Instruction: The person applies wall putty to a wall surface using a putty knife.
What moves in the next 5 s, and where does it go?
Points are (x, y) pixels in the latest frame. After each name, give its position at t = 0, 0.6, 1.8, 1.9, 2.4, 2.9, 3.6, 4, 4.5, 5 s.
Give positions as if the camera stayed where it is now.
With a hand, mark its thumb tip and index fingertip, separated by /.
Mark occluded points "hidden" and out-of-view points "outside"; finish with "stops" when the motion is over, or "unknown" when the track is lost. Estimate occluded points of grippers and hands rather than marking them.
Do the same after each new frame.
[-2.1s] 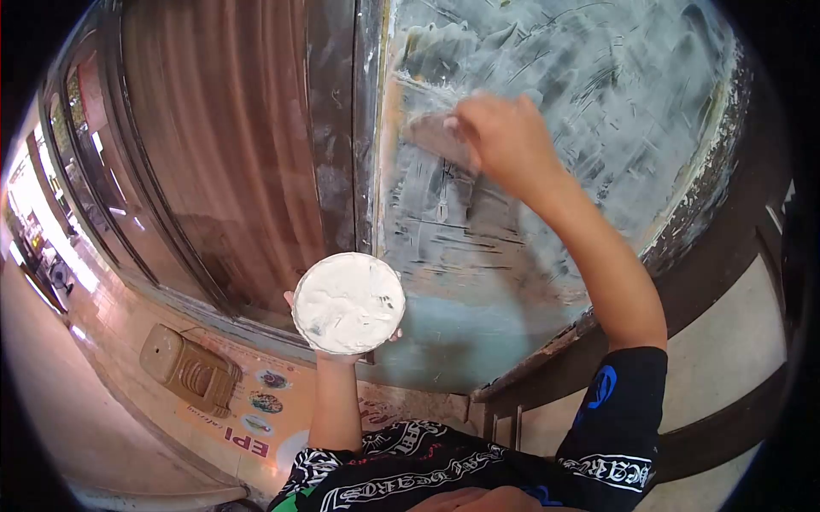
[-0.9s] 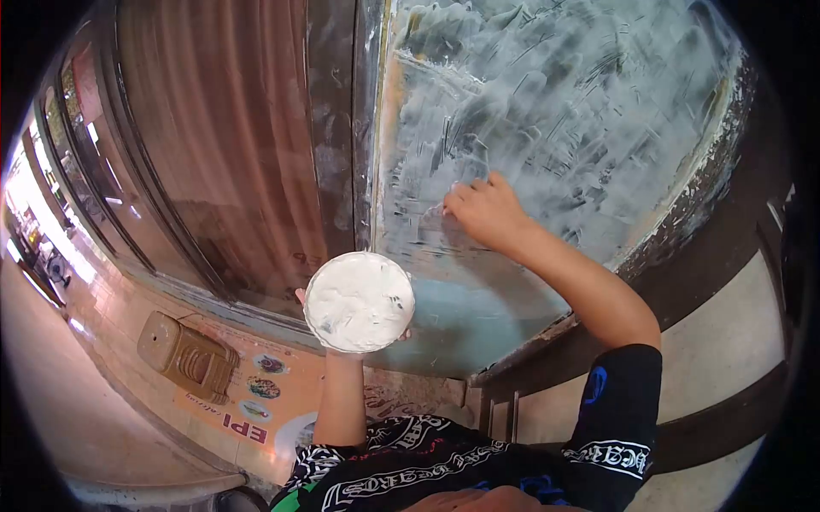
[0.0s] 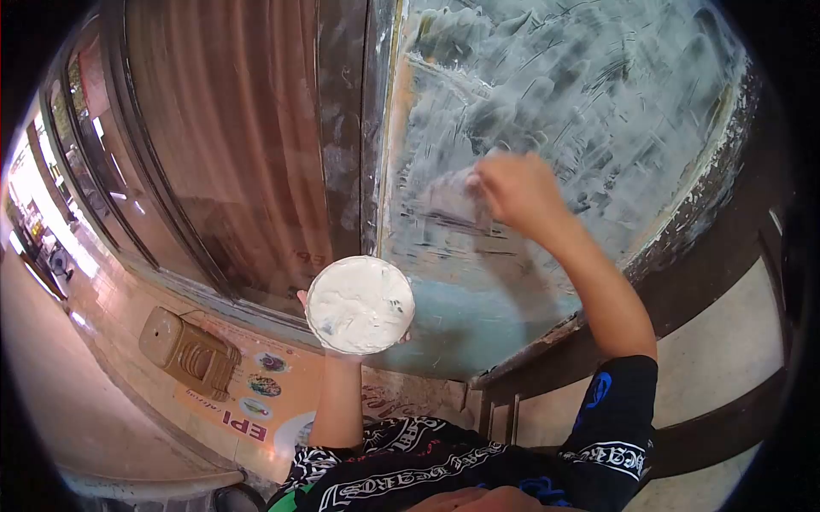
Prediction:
round tub of white putty: (360, 305) (364, 304) (362, 306) (363, 305) (376, 317) (378, 323) (366, 329) (353, 329) (336, 329) (333, 327)
red putty-smeared scraper: (457, 196) (454, 209) (507, 125) (556, 85) (503, 162) (483, 225) (488, 167) (444, 222) (426, 247) (416, 247)
left hand: (293, 297)/(361, 268) (299, 293)/(361, 265) (297, 296)/(362, 267) (298, 299)/(362, 268) (311, 319)/(370, 278) (311, 329)/(365, 284) (301, 336)/(355, 290) (282, 338)/(331, 293) (272, 340)/(319, 293) (266, 338)/(317, 288)
right hand: (481, 177)/(489, 174) (481, 190)/(485, 184) (529, 111)/(534, 108) (571, 76)/(574, 75) (522, 159)/(529, 156) (498, 218)/(502, 213) (498, 168)/(505, 164) (458, 216)/(462, 213) (440, 239)/(444, 236) (436, 232)/(441, 228)

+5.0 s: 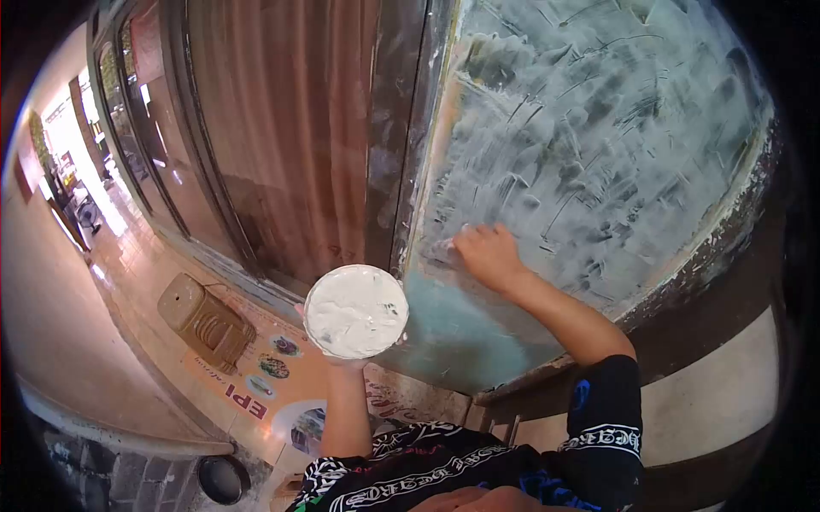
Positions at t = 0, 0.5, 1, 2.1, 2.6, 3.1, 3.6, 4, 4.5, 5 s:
round tub of white putty: (356, 312) (349, 317) (340, 319) (340, 316) (350, 306) (419, 321) (469, 358) (493, 384) stops
red putty-smeared scraper: (445, 251) (482, 214) (534, 157) (510, 143) (516, 193) (489, 319) (518, 340) (541, 345) (519, 337) (524, 342)
left hand: (292, 312)/(348, 274) (287, 319)/(342, 280) (281, 322)/(332, 281) (284, 317)/(329, 283) (289, 301)/(346, 269) (366, 289)/(420, 284) (424, 321)/(471, 321) (446, 350)/(493, 348) (451, 360)/(497, 352) (445, 361)/(490, 351)
right hand: (465, 240)/(470, 237) (505, 208)/(508, 204) (544, 159)/(552, 161) (531, 140)/(533, 137) (538, 187)/(545, 189) (520, 291)/(512, 290) (536, 329)/(527, 321) (551, 344)/(540, 336) (535, 333)/(523, 322) (537, 338)/(527, 328)

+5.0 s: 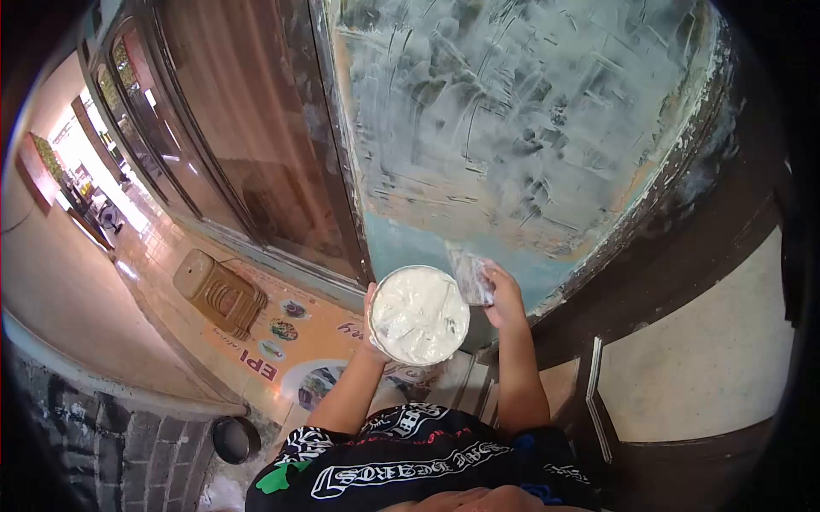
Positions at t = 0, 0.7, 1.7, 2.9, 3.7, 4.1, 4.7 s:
round tub of white putty: (419, 315) (408, 305) (423, 284) (433, 278) (471, 289) (482, 254) (443, 183)
red putty-smeared scraper: (471, 275) (484, 272) (447, 276) (427, 294) (464, 308) (474, 267) (428, 191)
left hand: (365, 284)/(413, 276) (353, 280)/(400, 267) (372, 267)/(425, 251) (373, 262)/(429, 244) (421, 267)/(428, 265) (439, 286)/(440, 239) (394, 221)/(413, 196)
right hand: (485, 270)/(475, 261) (506, 273)/(501, 261) (474, 297)/(466, 277) (527, 261)/(492, 252) (515, 274)/(483, 254) (540, 246)/(486, 217) (510, 181)/(454, 142)

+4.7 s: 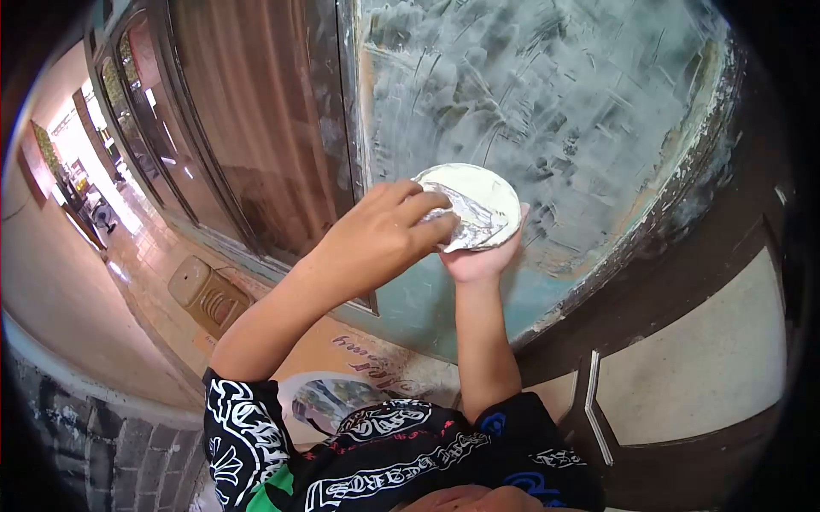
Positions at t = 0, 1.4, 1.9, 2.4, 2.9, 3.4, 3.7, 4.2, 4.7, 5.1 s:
round tub of white putty: (466, 207) (447, 269) (452, 271) (439, 272) (433, 275) (426, 277) (414, 277) stops
red putty-smeared scraper: (463, 218) (423, 258) (431, 262) (420, 263) (412, 269) (418, 273) (415, 230) (397, 256) (400, 262) (403, 270)
left hand: (428, 244)/(449, 222) (379, 265)/(411, 270) (386, 275)/(420, 277) (382, 281)/(410, 277) (371, 287)/(398, 282) (374, 263)/(410, 255) (399, 218)/(420, 214) (372, 256)/(414, 245) (369, 249)/(417, 248) (393, 248)/(417, 254)
right hand: (527, 207)/(479, 169) (504, 268)/(456, 228) (511, 273)/(463, 231) (501, 272)/(455, 231) unknown

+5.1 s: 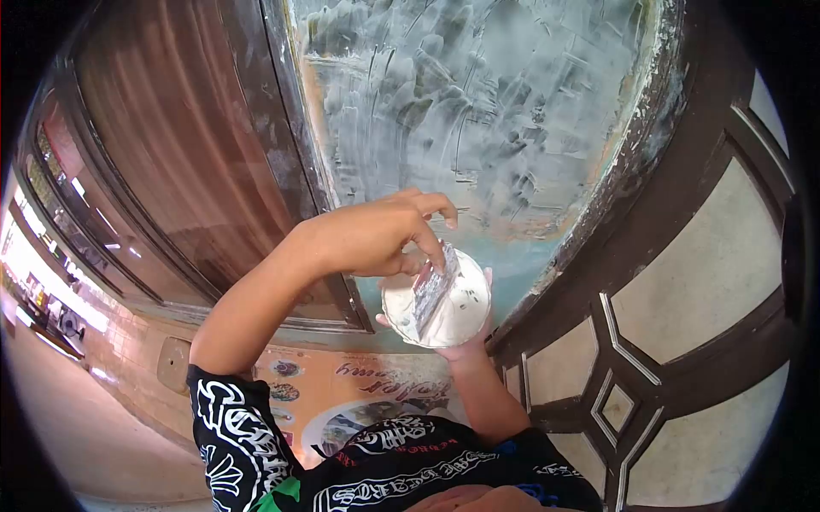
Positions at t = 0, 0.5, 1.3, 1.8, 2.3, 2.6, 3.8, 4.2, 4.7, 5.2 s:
round tub of white putty: (436, 296) (432, 299) (434, 301) (434, 302) (435, 301) (445, 294) (507, 254) (521, 258) (527, 264) (533, 271)
red putty-smeared scraper: (433, 288) (432, 287) (428, 284) (431, 283) (432, 287) (442, 273) (450, 30) (455, 12) (458, 19) (466, 12)
left hand: (413, 269)/(442, 267) (413, 271)/(426, 267) (422, 269)/(440, 243) (422, 271)/(435, 249) (426, 272)/(434, 256) (436, 259)/(443, 245) (444, 13)/(447, 2) outside outside outside
right hand: (495, 269)/(438, 247) (488, 269)/(422, 253) (491, 266)/(427, 247) (491, 269)/(427, 248) (488, 270)/(429, 254) (499, 264)/(437, 245) (554, 234)/(501, 212) (565, 239)/(515, 219) unknown

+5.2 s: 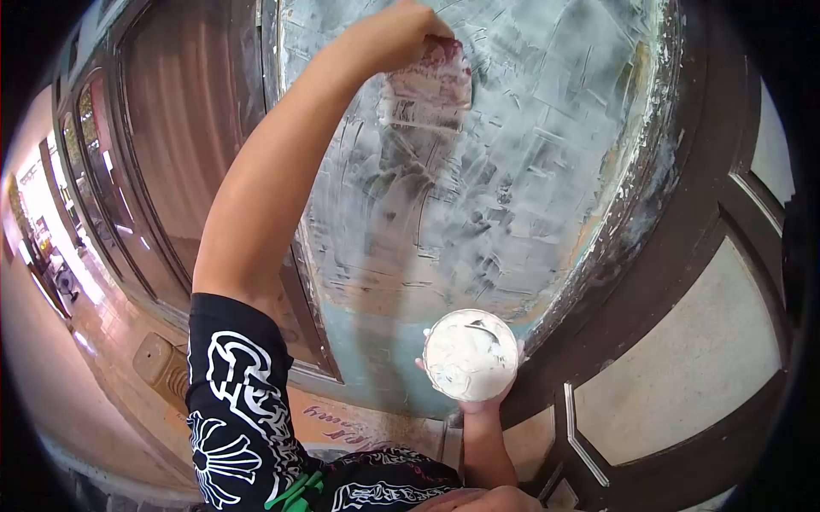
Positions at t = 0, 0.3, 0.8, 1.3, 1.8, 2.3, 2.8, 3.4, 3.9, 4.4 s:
red putty-smeared scraper: (428, 87) (431, 112) (427, 111) (428, 118) (431, 119) (441, 118) (453, 96) (431, 123) (449, 137) (434, 94)
left hand: (431, 47)/(447, 41) (435, 79)/(454, 71) (434, 79)/(453, 67) (432, 84)/(451, 77) (435, 82)/(455, 78) (445, 82)/(463, 78) (449, 60)/(472, 57) (439, 90)/(460, 84) (459, 100)/(477, 95) (434, 60)/(453, 54)

